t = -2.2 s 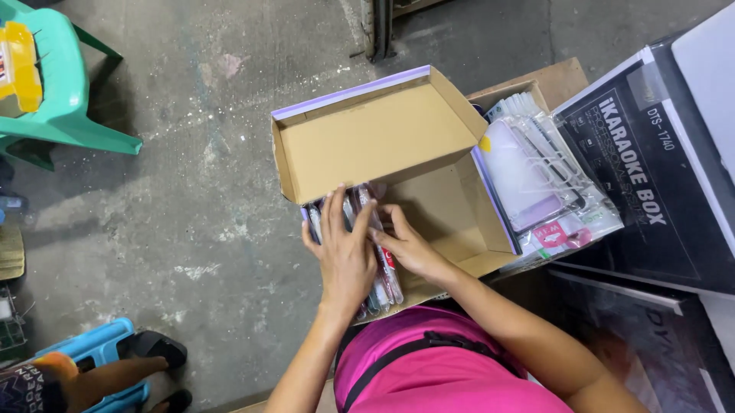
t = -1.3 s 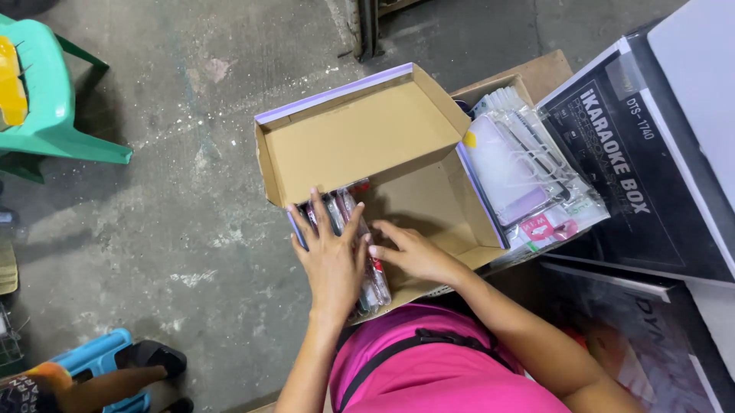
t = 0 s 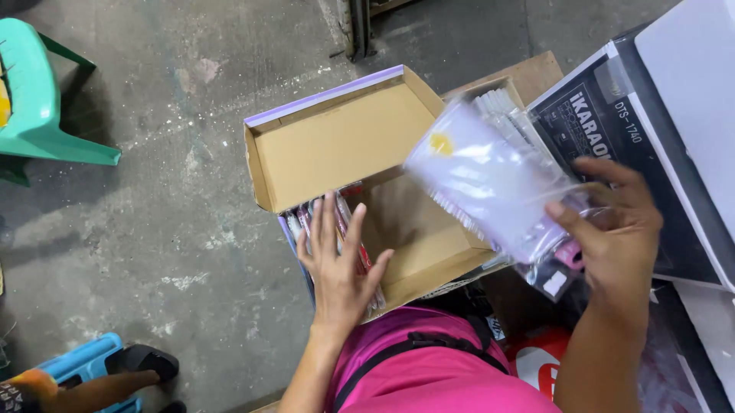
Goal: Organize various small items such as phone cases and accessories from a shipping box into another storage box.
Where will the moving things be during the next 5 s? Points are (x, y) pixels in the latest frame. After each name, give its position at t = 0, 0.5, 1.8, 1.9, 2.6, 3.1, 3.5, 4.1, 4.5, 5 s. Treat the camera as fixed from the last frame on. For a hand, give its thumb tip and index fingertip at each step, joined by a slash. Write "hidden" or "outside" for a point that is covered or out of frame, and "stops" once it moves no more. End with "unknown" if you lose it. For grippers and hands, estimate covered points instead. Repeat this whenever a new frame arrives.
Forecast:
lavender phone case in plastic sleeve: (494, 193) (455, 237) (378, 239) (376, 240) (367, 238) (367, 241) (357, 237) stops
black-rimmed phone case with pale pink header: hidden (494, 189) (494, 189) (494, 189) (494, 189) (494, 189) (494, 189) (494, 195) (535, 178) (458, 269)
left hand: (387, 254)/(360, 207) (395, 280)/(396, 247) (430, 298)/(378, 236) (426, 295)/(373, 235) (397, 290)/(364, 238) (397, 295)/(361, 229) (392, 297)/(365, 231) (392, 292)/(368, 229) (396, 285)/(371, 230) (421, 300)/(426, 254)
right hand: (547, 207)/(581, 166) (591, 194)/(509, 178) (391, 229)/(377, 195) (386, 229)/(373, 198) (377, 238)/(371, 204) (377, 243)/(379, 204) (452, 198)/(457, 184) (512, 198)/(530, 195) (586, 198)/(598, 197) (504, 216)/(499, 201)

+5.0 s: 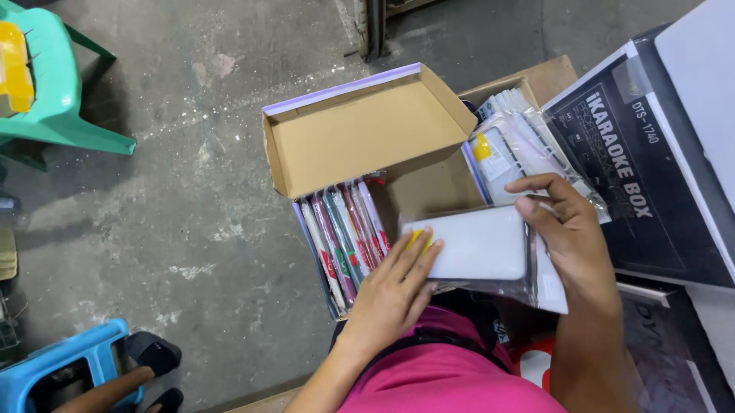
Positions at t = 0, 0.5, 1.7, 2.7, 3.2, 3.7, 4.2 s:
black-rimmed phone case with pale pink header: (477, 244) (416, 223) (382, 222) (379, 206) stops
black phone case with white labels: (505, 174) (505, 174) (505, 174) (511, 178) (485, 247) (448, 222) (416, 224)
left hand: (431, 286)/(439, 240) (419, 270)/(408, 238) (400, 265)/(384, 217) (403, 267)/(394, 219) (405, 271)/(409, 219) (419, 269)/(411, 256) (428, 276)/(413, 267)
right hand: (518, 204)/(513, 190) (435, 215)/(427, 176) (406, 222)/(396, 209) (529, 195)/(546, 180) (520, 235)/(513, 220) (503, 188)/(484, 165) (420, 213)/(426, 173)

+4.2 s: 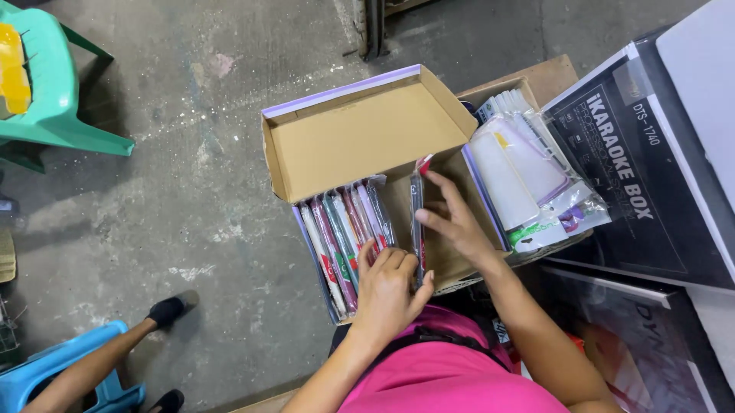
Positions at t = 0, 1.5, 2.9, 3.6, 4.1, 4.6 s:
black phone case with white labels: (418, 224) (412, 224) (401, 215) stops
clear phone case with green header: (505, 184) (505, 184) (502, 177) (537, 156) (464, 244) (488, 202)
left hand: (430, 275)/(415, 267) (431, 272)/(415, 263) (419, 266)/(392, 217) (427, 267)/(406, 219) (390, 223)/(403, 201) (410, 239)/(423, 226)
right hand: (422, 213)/(426, 172) (428, 190)/(421, 175) (509, 169)/(509, 159) (541, 186)/(558, 174) (498, 255)/(486, 235) (614, 214)/(564, 162)

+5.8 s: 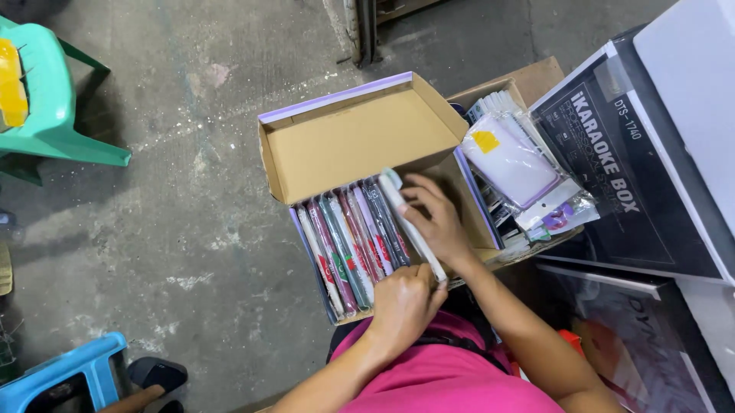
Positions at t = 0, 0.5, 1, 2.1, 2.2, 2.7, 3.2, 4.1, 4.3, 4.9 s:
clear phone case with green header: (413, 229) (403, 230) (399, 224) (402, 221) (402, 221) (402, 221) (402, 221) (414, 212) (408, 212) (396, 221)
purple-rimmed phone case with yellow sticker: (513, 164) (513, 164) (513, 164) (546, 152) (535, 177) (491, 216) (465, 216) (500, 218) (504, 212) (429, 225)
left hand: (444, 285)/(427, 283) (437, 284)/(411, 279) (424, 274)/(400, 220) (423, 252)/(412, 210) (431, 247)/(420, 200) (413, 248)/(406, 235) (469, 274)/(450, 252) (452, 243)/(458, 207) (446, 251)/(436, 225) (416, 249)/(409, 225)
right hand: (402, 207)/(405, 194) (397, 205)/(399, 199) (419, 211)/(416, 199) (558, 209)/(590, 164) (559, 224)/(590, 172) (557, 237)/(546, 188) (483, 200)/(504, 164) (501, 189)/(501, 164) (499, 185)/(498, 156) (414, 207)/(417, 185)

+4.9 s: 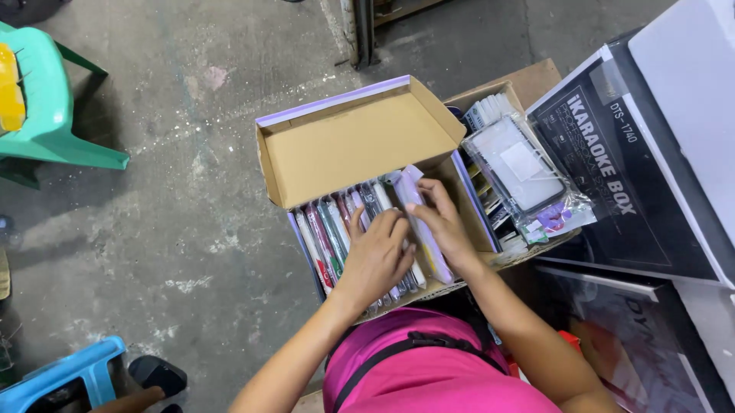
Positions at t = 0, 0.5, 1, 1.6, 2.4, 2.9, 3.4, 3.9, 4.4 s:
clear phone case with green header: (393, 221) (384, 200) stops
dark-rimmed translucent phone case: (518, 166) (518, 166) (511, 157) (523, 163) (467, 213) (451, 192) (457, 206) (415, 222) (419, 225)
left hand: (414, 249)/(407, 226) (414, 246)/(411, 206) (418, 249)/(407, 213) (418, 250)/(409, 206) (415, 248)/(406, 218) (422, 247)/(409, 222) (438, 276)/(409, 239) (437, 269)/(410, 239) (429, 267)/(418, 223)
right hand: (411, 207)/(414, 186) (411, 207)/(400, 193) (498, 185)/(512, 160) (520, 199)/(559, 163) (521, 196)/(508, 157) (439, 197)/(485, 142) (459, 183)/(455, 152) (399, 202)/(398, 188) (408, 200)/(410, 184)

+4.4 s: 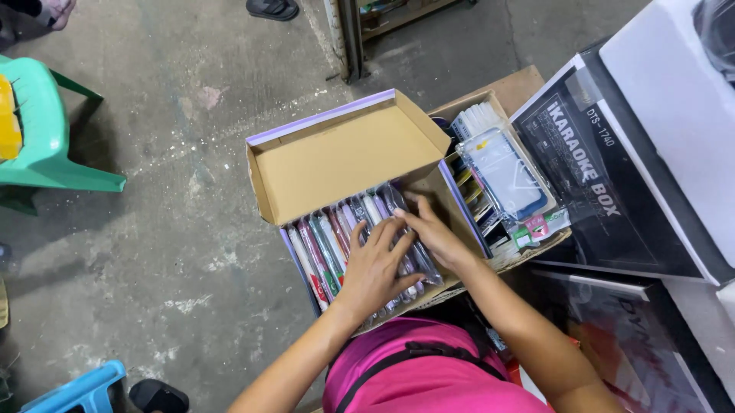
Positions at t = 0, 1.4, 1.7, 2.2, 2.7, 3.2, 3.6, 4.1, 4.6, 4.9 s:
blue phone case in plastic sleeve: (505, 177) (445, 237) (424, 221) (447, 200) (453, 233) (451, 243) (433, 239) (425, 239) stops
left hand: (423, 278)/(410, 234) (402, 255)/(405, 227) (399, 256)/(399, 225) (419, 259)/(409, 215) (434, 254)/(417, 224) (431, 256)/(417, 224) (427, 255)/(415, 223) (418, 257)/(412, 232) (406, 252)/(400, 226) (286, 263)/(237, 255)
right hand: (399, 211)/(402, 195) (488, 229)/(487, 204) (447, 202)/(482, 165) (462, 174)/(474, 136) (442, 220)/(451, 169) (441, 238)/(439, 195) (417, 217)/(407, 205) (470, 209)/(482, 183) (463, 203)/(463, 196) (461, 196)/(463, 188)

